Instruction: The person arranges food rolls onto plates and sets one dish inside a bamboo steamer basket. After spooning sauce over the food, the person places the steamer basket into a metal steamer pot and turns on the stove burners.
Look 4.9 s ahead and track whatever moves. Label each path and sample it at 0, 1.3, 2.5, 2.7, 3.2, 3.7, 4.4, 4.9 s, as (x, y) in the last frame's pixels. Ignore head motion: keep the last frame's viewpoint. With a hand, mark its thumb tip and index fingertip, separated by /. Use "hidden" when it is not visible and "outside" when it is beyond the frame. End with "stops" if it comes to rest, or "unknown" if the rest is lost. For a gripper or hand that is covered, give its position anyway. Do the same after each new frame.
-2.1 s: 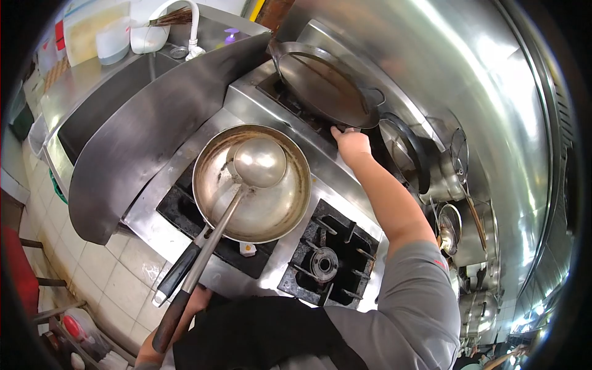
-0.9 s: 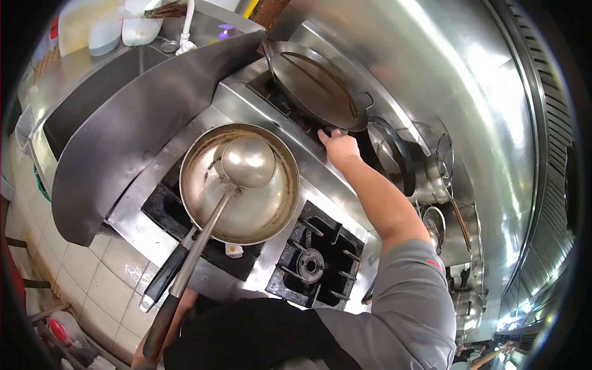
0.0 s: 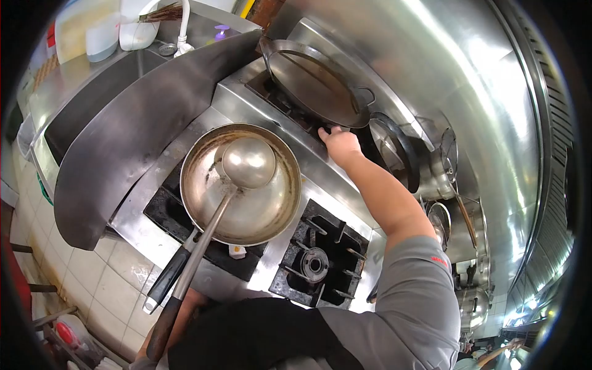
black long-neck gas lighter: (327, 129) (327, 127) (327, 127) (327, 127) (327, 127) (329, 128) (361, 234) (333, 283)
left hand: (210, 280)/(208, 273) (211, 285)/(208, 274) (208, 292)/(206, 293) (208, 290)/(206, 294) (206, 291)/(202, 297) (202, 291)/(200, 294) (209, 282)/(210, 287) (207, 289)/(214, 301)
right hand: (334, 143)/(323, 130) (335, 143)/(322, 127) (334, 142)/(321, 129) (333, 143)/(322, 129) (334, 143)/(323, 130) (335, 146)/(324, 130) (356, 259)/(362, 242) (331, 307)/(337, 285)

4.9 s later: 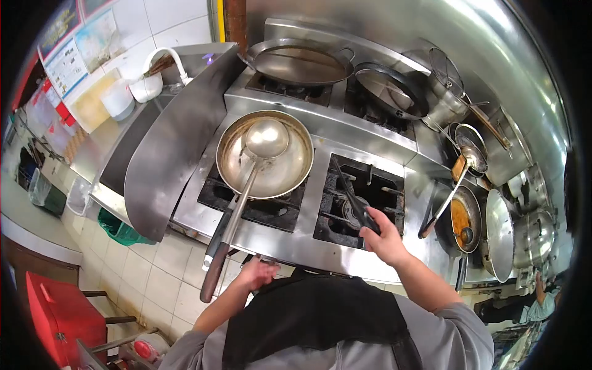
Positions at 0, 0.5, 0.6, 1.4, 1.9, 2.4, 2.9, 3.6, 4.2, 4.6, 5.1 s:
black long-neck gas lighter: (359, 209) (368, 191) (369, 179) (331, 100) (329, 94) stops
left hand: (263, 256)/(272, 266) (364, 187)/(372, 197) (366, 173)/(375, 184) (322, 99)/(333, 95) (319, 95)/(330, 91) stops
right hand: (362, 232)/(366, 212) (374, 218)/(379, 187) (376, 205)/(381, 176) (406, 265)/(409, 251) (415, 266)/(418, 253) (417, 265)/(419, 253) (419, 263)/(421, 252) stops

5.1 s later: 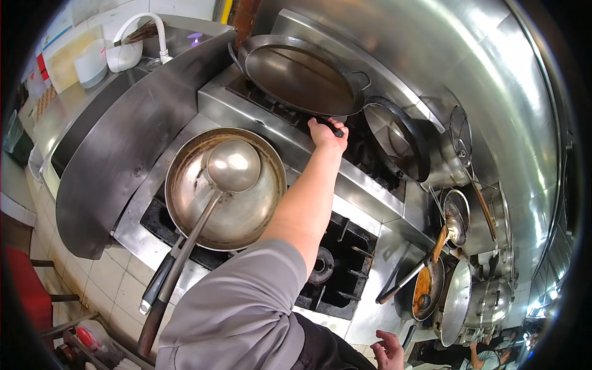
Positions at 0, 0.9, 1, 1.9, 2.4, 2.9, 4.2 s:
black long-neck gas lighter: (325, 123) (326, 122) (326, 122) (325, 121) (340, 144) (375, 263) hidden
left hand: (313, 118)/(329, 120) (313, 118)/(329, 120) (313, 117)/(329, 120) (312, 116)/(328, 120) (329, 137)/(349, 146) (373, 280)/(369, 283) unknown
right hand: (375, 345)/(380, 332) (377, 344)/(381, 331) (378, 344)/(381, 331) (378, 344)/(380, 332) (379, 342)/(381, 330) (360, 333)/(357, 325) outside

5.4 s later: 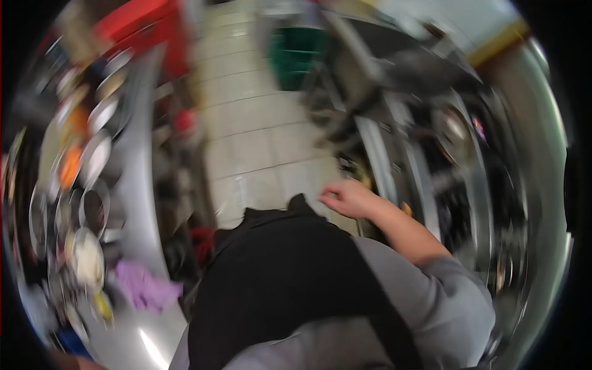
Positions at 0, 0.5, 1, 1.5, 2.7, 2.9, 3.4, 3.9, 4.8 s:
right hand: (328, 200)/(330, 197) (402, 214)/(400, 213) (442, 223)/(442, 224) stops

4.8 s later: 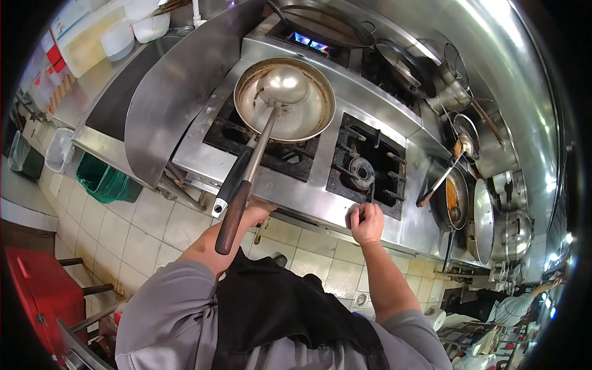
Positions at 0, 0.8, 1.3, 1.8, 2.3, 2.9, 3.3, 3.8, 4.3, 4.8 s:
left hand: (277, 205)/(272, 208) (275, 207)/(271, 208) (277, 201)/(273, 197) (274, 199)/(269, 200) (277, 205)/(272, 208) (275, 206)/(272, 205) (273, 201)/(270, 197) (273, 202)/(270, 199) (275, 208)/(270, 211) (274, 202)/(272, 194)

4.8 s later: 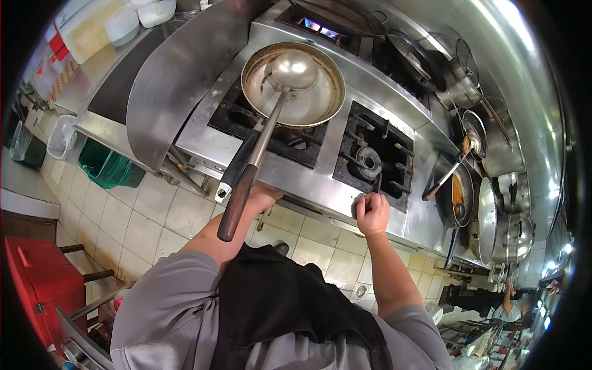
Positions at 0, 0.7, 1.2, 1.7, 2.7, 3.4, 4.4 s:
left hand: (279, 189)/(276, 181) (282, 194)/(276, 197) (279, 187)/(276, 189) (279, 184)/(277, 179) (279, 183)/(276, 178) (279, 184)/(274, 182) (281, 191)/(275, 189)

